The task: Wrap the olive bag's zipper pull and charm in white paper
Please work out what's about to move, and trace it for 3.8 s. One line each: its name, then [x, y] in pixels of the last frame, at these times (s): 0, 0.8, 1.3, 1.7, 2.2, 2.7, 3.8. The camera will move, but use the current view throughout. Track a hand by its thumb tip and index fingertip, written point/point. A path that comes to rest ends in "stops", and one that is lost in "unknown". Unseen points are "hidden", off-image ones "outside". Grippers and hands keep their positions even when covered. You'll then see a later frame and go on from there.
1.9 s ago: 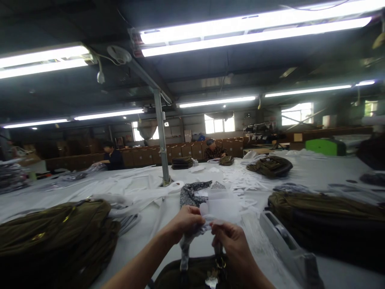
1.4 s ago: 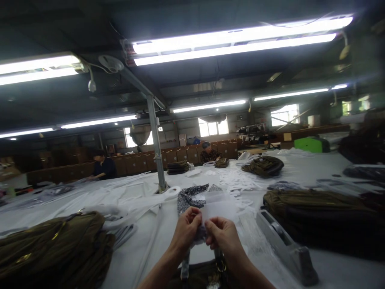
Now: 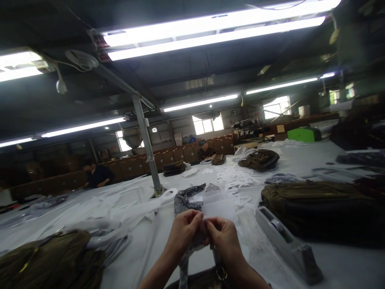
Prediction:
olive bag with wrapped handles and gold charm: [202, 280] [204, 283] outside outside outside stops
narrow white paper strip: [203, 222] [199, 207] [189, 193] [195, 211] stops
small white paper piece: hidden hidden hidden hidden hidden [228, 232] [235, 231]
left hand: [203, 214]/[203, 219] [195, 194]/[195, 198] [182, 186]/[181, 182] [202, 245]/[198, 234] [151, 264]/[150, 265] outside outside
right hand: [204, 219]/[203, 225] [202, 218]/[200, 216] [211, 222]/[206, 210] [217, 264]/[214, 256] [231, 244]/[226, 243] [231, 234]/[228, 233] [237, 241]/[235, 239]

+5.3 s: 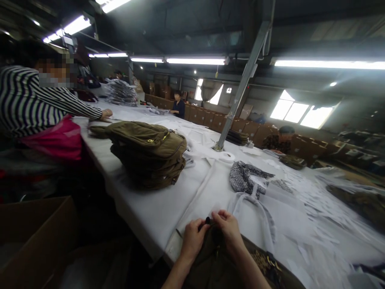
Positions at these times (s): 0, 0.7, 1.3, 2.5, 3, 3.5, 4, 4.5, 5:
small white paper piece: [212, 217] [208, 215] [207, 218] [207, 223] [206, 225] [209, 223] [219, 217] stops
left hand: [207, 225]/[209, 225] [203, 226]/[204, 220] [201, 222]/[203, 226] [203, 228]/[204, 232] [202, 229]/[204, 232] [205, 228]/[207, 233] [214, 237]/[217, 229] [216, 225]/[218, 230] [215, 221]/[214, 218]
right hand: [214, 211]/[217, 216] [210, 217]/[208, 223] [212, 221]/[208, 223] [209, 226]/[210, 231] [212, 231]/[210, 232] [212, 226]/[214, 235] [221, 214]/[223, 224] [222, 213]/[222, 221] [220, 217]/[220, 224]

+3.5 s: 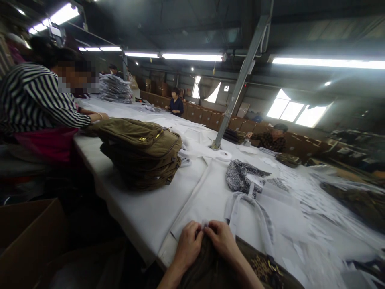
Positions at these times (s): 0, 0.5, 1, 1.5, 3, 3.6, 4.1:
small white paper piece: [205, 225] [215, 218] [216, 217] [215, 217] [207, 223] [206, 224] [208, 229]
left hand: [201, 230]/[202, 235] [210, 239]/[213, 231] [213, 226]/[214, 232] [211, 223]/[210, 219] [203, 227]/[204, 229] [203, 229]/[207, 232] [208, 245]/[213, 233]
right hand: [208, 228]/[210, 237] [218, 216]/[219, 226] [218, 214]/[219, 223] [216, 219]/[216, 225] [211, 227]/[212, 233] [210, 227]/[210, 232] [209, 226]/[213, 233]

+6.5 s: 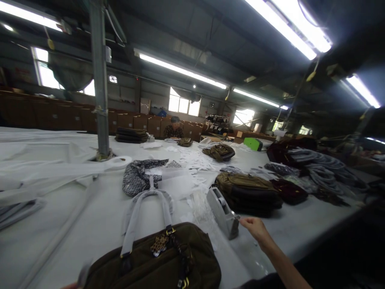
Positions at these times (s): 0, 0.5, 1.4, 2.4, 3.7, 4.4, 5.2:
small white paper piece: hidden hidden [76, 278] [86, 272] [71, 282] [79, 277] [80, 277]
piece of clear tape: [238, 219] [240, 231] outside [75, 282] hidden hidden hidden
right hand: [240, 219]/[240, 225] [243, 232]/[244, 241] outside [78, 282]/outside [94, 254]/[89, 252] [69, 288]/outside [72, 284]/[72, 286]

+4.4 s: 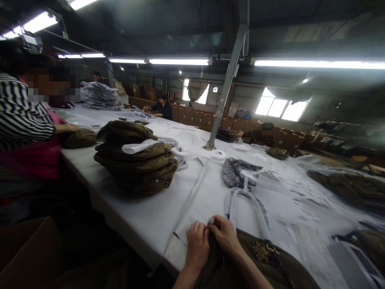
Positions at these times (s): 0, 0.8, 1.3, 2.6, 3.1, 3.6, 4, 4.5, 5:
small white paper piece: hidden hidden hidden hidden hidden [305, 234] [302, 234] [302, 235] [334, 222]
left hand: [205, 228]/[209, 234] [207, 229]/[211, 231] [208, 227]/[205, 220] unknown
right hand: [211, 225]/[210, 227] [211, 224]/[210, 225] [228, 217]/[224, 218] [274, 237]/[267, 233] [288, 244]/[287, 247] [304, 230]/[303, 231] [309, 234]/[306, 232] [313, 234]/[313, 236] [337, 223]/[338, 222]

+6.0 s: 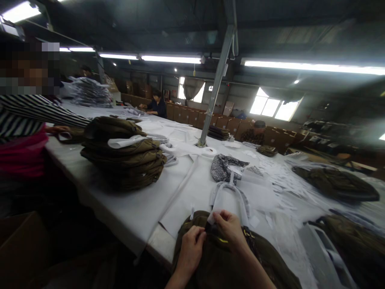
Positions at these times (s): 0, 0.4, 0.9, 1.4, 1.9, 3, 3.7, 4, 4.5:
small white paper piece: [212, 218] [207, 223] [205, 225] [204, 222] [203, 222] [206, 223] stops
left hand: [203, 232]/[208, 233] [202, 233]/[203, 224] [201, 229]/[203, 234] [203, 229]/[201, 228] [203, 229]/[203, 235] [203, 229]/[205, 237] [203, 229]/[205, 234] stops
right hand: [214, 212]/[213, 216] [209, 219]/[205, 222] [209, 223]/[204, 219] [204, 228]/[201, 224] [207, 225]/[203, 221] [207, 226]/[203, 223] [204, 227]/[204, 228] [205, 226]/[205, 230] [207, 227]/[207, 231]

